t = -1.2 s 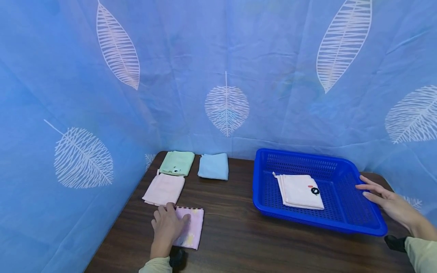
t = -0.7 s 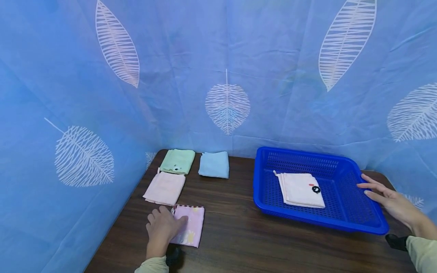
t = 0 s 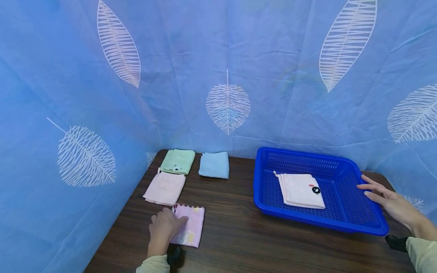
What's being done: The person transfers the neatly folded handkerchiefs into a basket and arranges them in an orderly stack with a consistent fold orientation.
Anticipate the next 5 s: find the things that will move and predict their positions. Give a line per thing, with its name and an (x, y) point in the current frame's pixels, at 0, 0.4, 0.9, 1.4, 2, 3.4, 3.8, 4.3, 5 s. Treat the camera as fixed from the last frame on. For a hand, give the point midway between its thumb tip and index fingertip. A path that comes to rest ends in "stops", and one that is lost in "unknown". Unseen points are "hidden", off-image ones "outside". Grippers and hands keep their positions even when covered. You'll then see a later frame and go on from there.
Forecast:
pink patterned handkerchief with checkered trim: (188, 225) (189, 225) (188, 225) (188, 226) (188, 224) (188, 219) (189, 217) (191, 214) (194, 208)
left hand: (183, 220) (184, 220) (184, 222) (183, 219) (184, 215) (186, 210) (188, 209) (191, 207) (193, 199)

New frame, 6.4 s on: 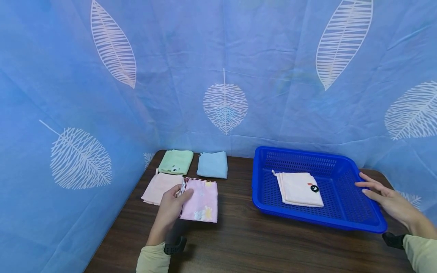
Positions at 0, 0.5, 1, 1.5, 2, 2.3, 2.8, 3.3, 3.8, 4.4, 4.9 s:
pink patterned handkerchief with checkered trim: (199, 200) (203, 198) (208, 196) (215, 193) (222, 190) (226, 188) (232, 185) (239, 180) (246, 175) (252, 171) (259, 167)
left hand: (197, 189) (199, 187) (205, 184) (211, 181) (219, 177) (222, 176) (228, 172) (236, 167) (243, 164) (249, 159) (254, 156)

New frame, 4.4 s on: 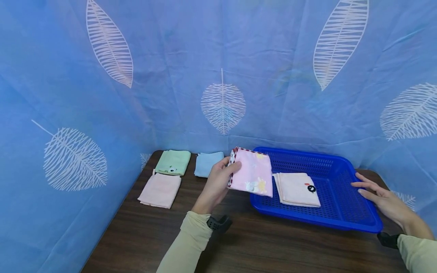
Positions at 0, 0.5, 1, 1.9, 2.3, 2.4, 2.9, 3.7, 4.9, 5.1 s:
pink patterned handkerchief with checkered trim: (251, 172) (257, 168) (264, 163) (273, 165) (276, 163) (276, 162) (278, 159) (284, 158) (292, 162) (293, 164)
left hand: (247, 160) (252, 157) (258, 153) (269, 154) (273, 154) (273, 153) (275, 152) (278, 153) (285, 156) (285, 158)

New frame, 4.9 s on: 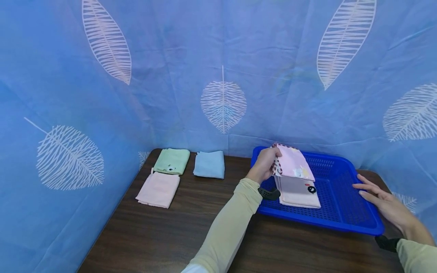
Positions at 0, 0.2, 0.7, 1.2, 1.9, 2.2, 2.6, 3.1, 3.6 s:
pink patterned handkerchief with checkered trim: (293, 162) (295, 165) (299, 168) (301, 168) (306, 174) (305, 176) (305, 178) (303, 180) (301, 184)
left hand: (286, 156) (286, 159) (292, 161) (295, 161) (302, 166) (300, 168) (299, 172) (300, 175) (298, 177)

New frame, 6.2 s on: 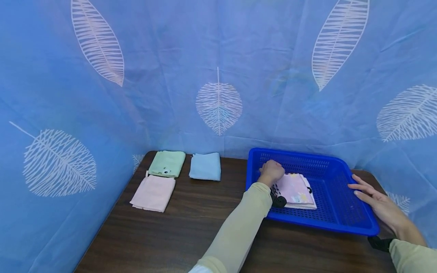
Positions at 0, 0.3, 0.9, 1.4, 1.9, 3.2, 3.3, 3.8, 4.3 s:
left hand: (286, 172) (290, 168) (294, 164) (294, 153) (291, 145) (277, 141) (276, 141) (270, 141) unknown

